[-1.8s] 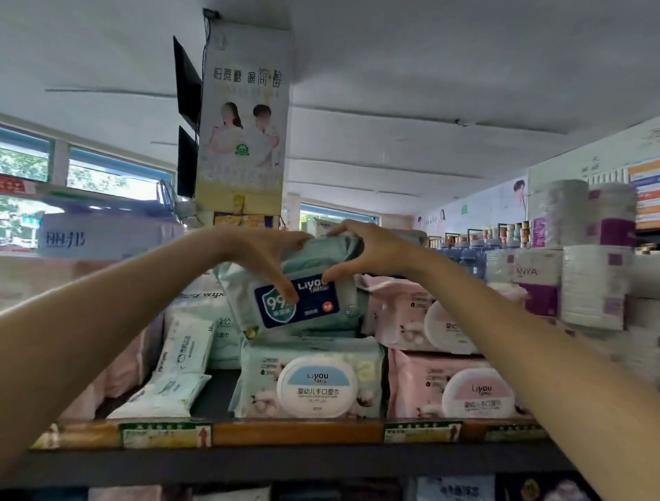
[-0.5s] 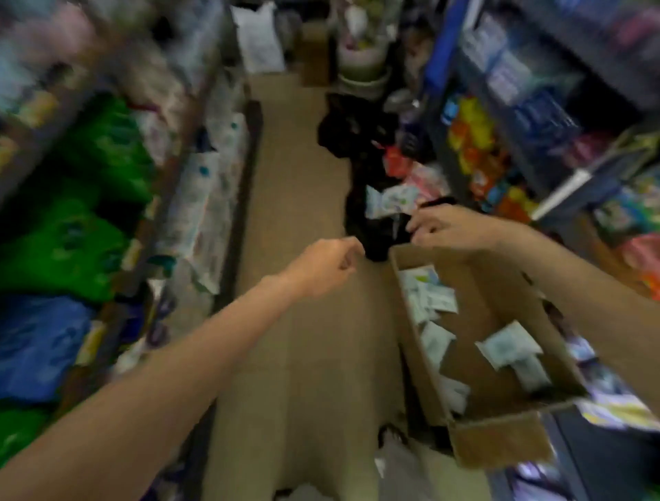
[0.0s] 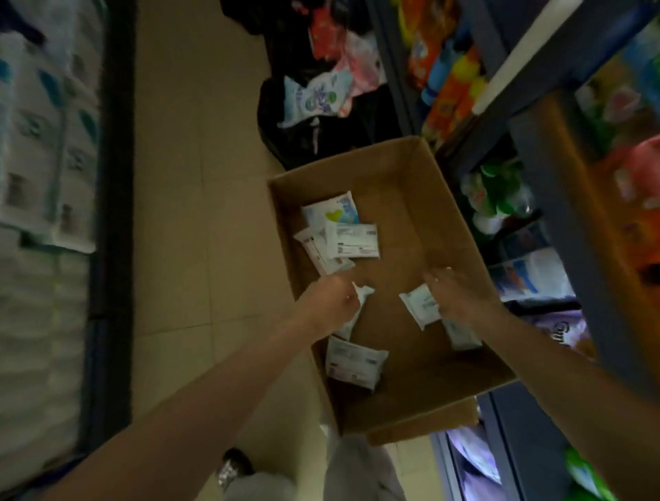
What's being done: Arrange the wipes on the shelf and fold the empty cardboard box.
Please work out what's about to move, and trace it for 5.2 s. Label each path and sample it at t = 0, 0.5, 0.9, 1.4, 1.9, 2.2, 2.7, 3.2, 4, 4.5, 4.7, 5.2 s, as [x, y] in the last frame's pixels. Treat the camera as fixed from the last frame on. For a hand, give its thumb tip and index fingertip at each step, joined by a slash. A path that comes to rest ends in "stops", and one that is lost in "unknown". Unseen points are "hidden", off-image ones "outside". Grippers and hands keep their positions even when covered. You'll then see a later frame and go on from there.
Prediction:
small white baby wipes pack: [354, 310] [354, 310] [373, 289] [344, 278] [331, 296] [324, 316] [321, 260] [316, 311] [162, 289] hidden hidden hidden
small white baby wipes pack: [422, 306] [385, 317] [351, 322] [390, 256] [366, 272] [350, 291] [367, 222] [317, 274] [2, 253] hidden hidden hidden
small white baby wipes pack: [356, 363] [356, 363] [356, 363] [356, 363] [356, 363] [356, 363] [356, 363] [355, 361] [84, 216] hidden hidden hidden
left hand: [352, 293]/[356, 289] [341, 290]/[343, 278] [310, 282]/[316, 269] [337, 266]/[339, 254] [314, 248]/[328, 261] [330, 273]/[328, 268] [289, 250]/[306, 248] [315, 267]/[306, 260] [42, 231]/[67, 233] unknown
right hand: [438, 308]/[428, 283] [397, 306]/[387, 294] [351, 307]/[338, 294] [379, 264]/[371, 253] [368, 227]/[350, 256] [324, 252]/[335, 272] [372, 216]/[396, 211] [354, 355]/[363, 332] [84, 282]/[25, 179] unknown

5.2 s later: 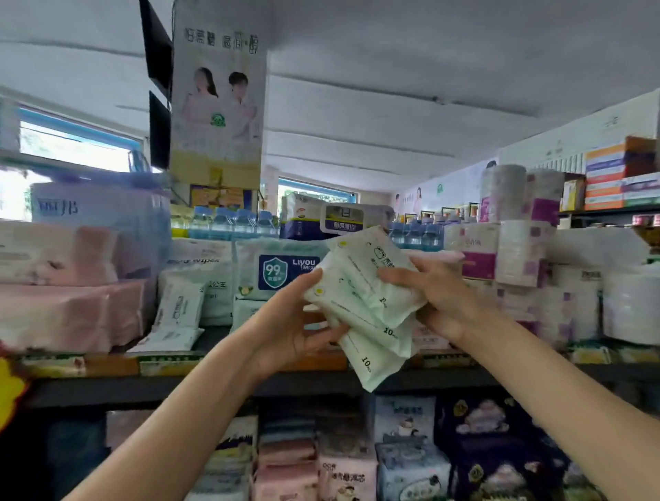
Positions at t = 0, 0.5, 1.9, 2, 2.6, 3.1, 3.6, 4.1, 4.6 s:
small white baby wipes pack: [371, 356] [263, 303] [182, 268] [178, 273] [199, 319] [205, 318] [205, 318] hidden hidden
small white baby wipes pack: [356, 308] [265, 255] [184, 262] [181, 268] [199, 319] [205, 318] [205, 318] hidden hidden
small white baby wipes pack: [376, 271] [301, 227] [192, 258] [187, 265] [200, 319] [205, 318] [205, 318] hidden hidden
small white baby wipes pack: [180, 303] [180, 303] [156, 312] [150, 310] [152, 318] [161, 319] hidden hidden hidden
small white baby wipes pack: [167, 339] hidden [157, 316] [151, 313] [158, 321] [146, 304] [159, 305] hidden hidden
left hand: [329, 276]/[345, 291] [275, 277]/[275, 242] [161, 296]/[181, 275] [157, 287]/[174, 272] [151, 313]/[172, 276] [157, 274]/[175, 276] [140, 264]/[160, 267] [335, 315]/[350, 311] unknown
right hand: [377, 277]/[371, 267] [299, 228]/[297, 229] [181, 263]/[216, 217] [176, 270]/[217, 218] [200, 319]/[192, 286] [160, 301]/[166, 263] [172, 296]/[191, 277] [370, 319]/[362, 318] unknown

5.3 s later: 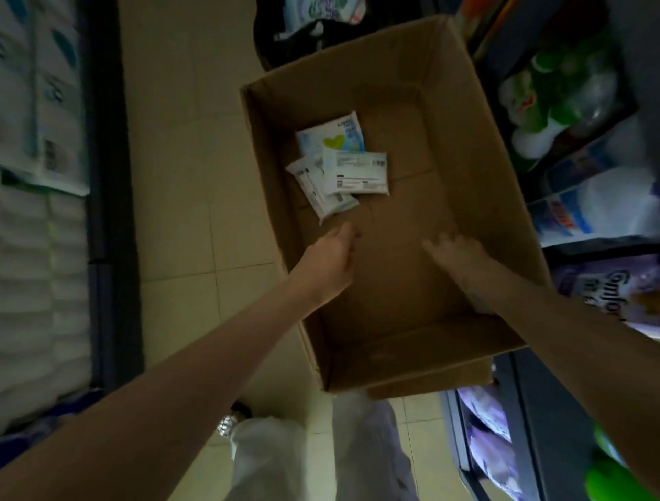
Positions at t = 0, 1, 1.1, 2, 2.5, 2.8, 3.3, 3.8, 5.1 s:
small white baby wipes pack: hidden [270, 150] [265, 147] [194, 36] [198, 131] [172, 152] [62, 159] hidden hidden
small white baby wipes pack: [356, 172] [354, 187] [371, 180] [298, 75] [251, 144] [216, 164] [168, 173] hidden hidden
small white baby wipes pack: [318, 189] [318, 189] [318, 189] [318, 189] [318, 189] [315, 185] [195, 68] hidden hidden
left hand: [351, 252]/[356, 233] [281, 141]/[276, 146] [276, 138]/[270, 142] [257, 104]/[245, 86] [252, 135]/[249, 129] [214, 151]/[208, 148] [135, 134]/[185, 158] unknown
right hand: [439, 270]/[427, 237] [371, 197]/[362, 170] [366, 187]/[364, 178] [297, 31]/[269, 41] [307, 97]/[306, 104] [319, 212]/[346, 186] [186, 63]/[164, 23] unknown

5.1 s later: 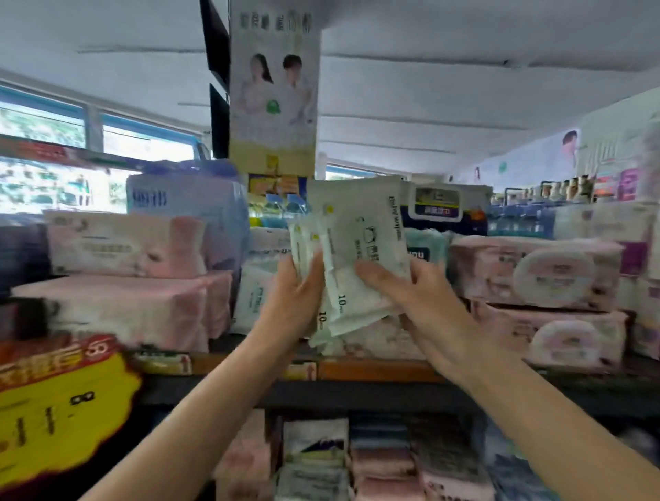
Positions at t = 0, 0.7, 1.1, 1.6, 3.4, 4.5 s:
small white baby wipes pack: [307, 274] [263, 274] [246, 289] [240, 311] hidden hidden
small white baby wipes pack: [325, 279] [266, 270] [250, 280] [240, 311] hidden hidden
small white baby wipes pack: [361, 248] [274, 263] [260, 272] [243, 312] hidden hidden
small white baby wipes pack: [254, 294] [227, 309] hidden hidden hidden hidden
left hand: [328, 249]/[334, 261] [240, 285]/[251, 268] [219, 252]/[225, 247] [225, 298]/[233, 266] unknown
right hand: [355, 267]/[348, 255] [262, 268]/[288, 247] [250, 271]/[275, 268] [218, 328]/[264, 296] unknown

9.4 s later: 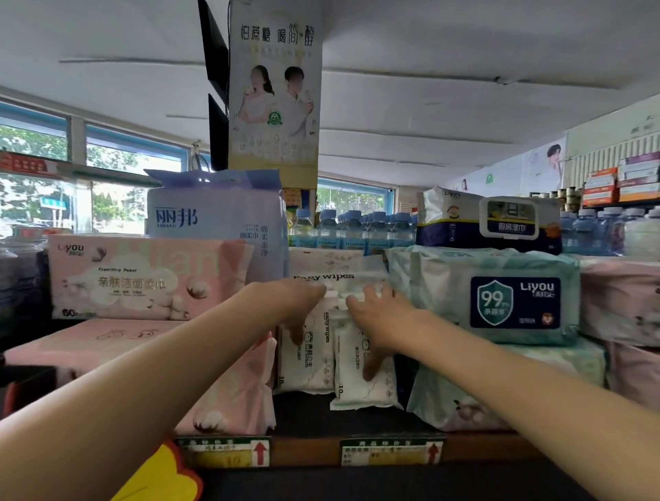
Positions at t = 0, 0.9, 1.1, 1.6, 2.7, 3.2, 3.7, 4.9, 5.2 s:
left hand: [300, 341]/[317, 298] [295, 337]/[321, 292] [293, 339]/[320, 296] [296, 334]/[313, 296] [296, 349]/[314, 295] [350, 302]/[344, 294] [281, 331]/[296, 292] [365, 299]/[368, 291] [434, 231]/[434, 225]
right hand: [367, 377]/[352, 302] [368, 361]/[340, 294] [362, 359]/[333, 293] [360, 355]/[347, 296] [365, 356]/[331, 287] [363, 328]/[350, 285] [327, 368]/[313, 283] [437, 238]/[426, 236] [493, 259]/[477, 231]

